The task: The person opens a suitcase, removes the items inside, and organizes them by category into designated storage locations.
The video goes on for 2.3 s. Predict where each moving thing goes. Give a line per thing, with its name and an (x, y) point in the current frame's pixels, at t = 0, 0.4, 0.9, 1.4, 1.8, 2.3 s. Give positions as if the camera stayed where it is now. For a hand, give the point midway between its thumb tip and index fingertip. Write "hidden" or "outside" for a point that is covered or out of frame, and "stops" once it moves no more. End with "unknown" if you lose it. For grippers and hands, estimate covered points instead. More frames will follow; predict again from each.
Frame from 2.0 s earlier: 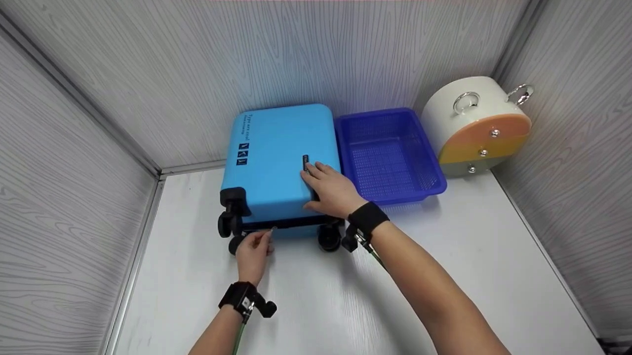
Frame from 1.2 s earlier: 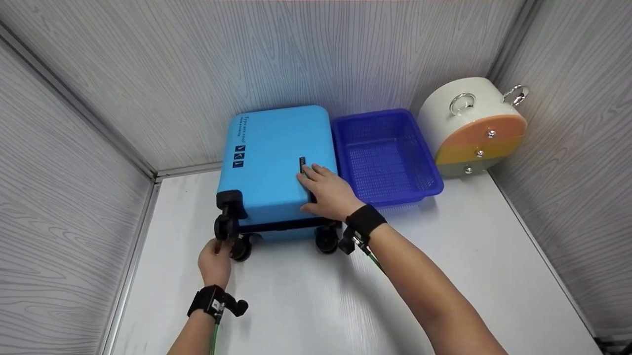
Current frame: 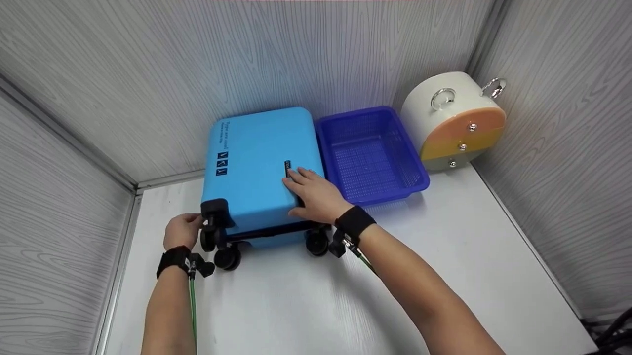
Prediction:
left hand: (200, 211) (198, 207) (216, 180) (269, 196) stops

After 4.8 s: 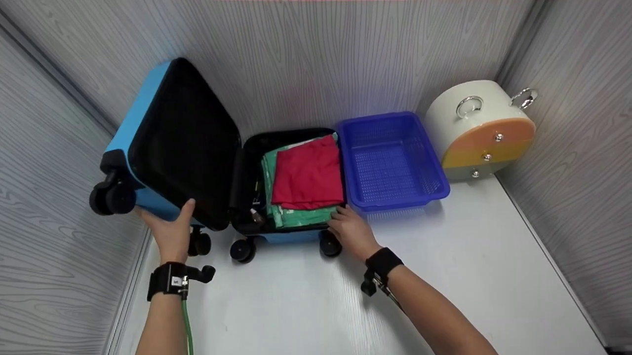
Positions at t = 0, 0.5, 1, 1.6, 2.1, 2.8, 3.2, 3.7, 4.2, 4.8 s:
blue hard-shell suitcase: (235, 179) (230, 184) (233, 190) (234, 193) (234, 192) (227, 193) stops
dark blue plastic basket: (392, 163) (392, 163) (392, 163) (392, 163) (392, 163) (392, 163) (393, 161) (391, 161) (379, 163) (378, 163)
left hand: (157, 194) (151, 216) (170, 231) (224, 205) (252, 224) (242, 223) (243, 223) (243, 223) (243, 223) (251, 200)
right hand: (323, 221) (323, 220) (324, 219) (324, 219) (320, 220) (312, 220) (343, 203) (376, 202) (365, 204) (355, 193)

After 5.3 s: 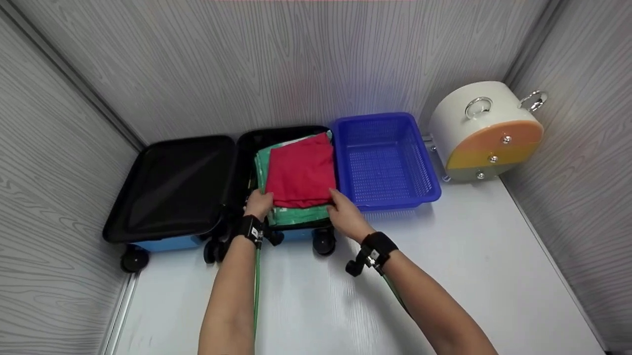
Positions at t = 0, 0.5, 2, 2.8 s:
folded red cloth: (301, 173) (301, 173) (302, 188) (302, 188)
left hand: (265, 188) (273, 191) (274, 198) (278, 181)
right hand: (324, 191) (322, 193) (325, 180) (315, 180)

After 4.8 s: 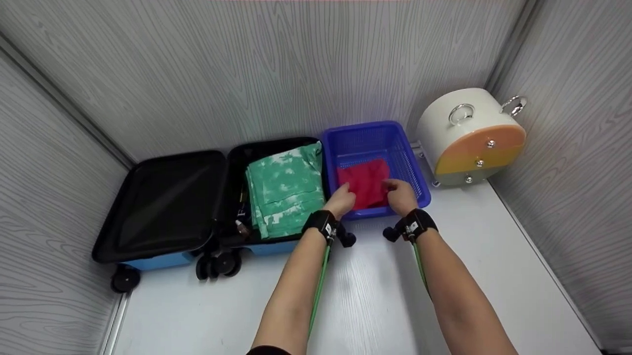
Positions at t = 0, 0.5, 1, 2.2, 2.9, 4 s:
left hand: (345, 182) (322, 175) (259, 194) (255, 208) (254, 206) (253, 196)
right hand: (385, 183) (383, 177) (334, 181) (304, 198) (307, 195) (299, 187)

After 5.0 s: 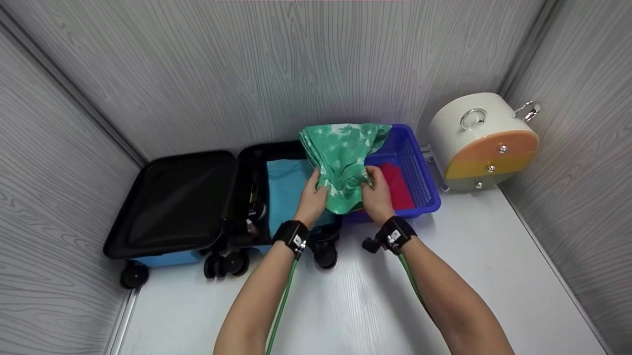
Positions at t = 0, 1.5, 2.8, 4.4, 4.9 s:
green and white tie-dye cloth: (343, 163) (377, 171) stops
left hand: (316, 171) (365, 202) (276, 203) (286, 218) (286, 210)
right hand: (357, 171) (385, 193) (324, 185) (311, 198) (317, 197)

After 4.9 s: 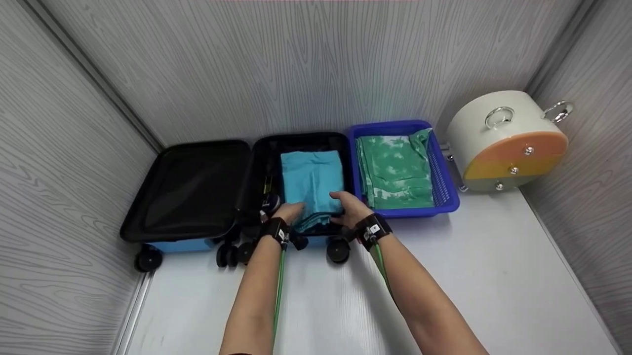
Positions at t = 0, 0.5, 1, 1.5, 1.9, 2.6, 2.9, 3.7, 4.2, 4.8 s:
folded light blue cloth: (312, 187) (313, 189) (313, 185) (318, 187) (321, 196) (343, 169) (374, 162) (393, 163) stops
left hand: (300, 203) (292, 201) (289, 186) (288, 186) (295, 196) (314, 169) (342, 167) (380, 182) (383, 205) (373, 203)
right hand: (331, 191) (327, 196) (327, 192) (334, 188) (337, 188) (369, 177) (400, 173) (417, 172) (404, 187) (405, 189)

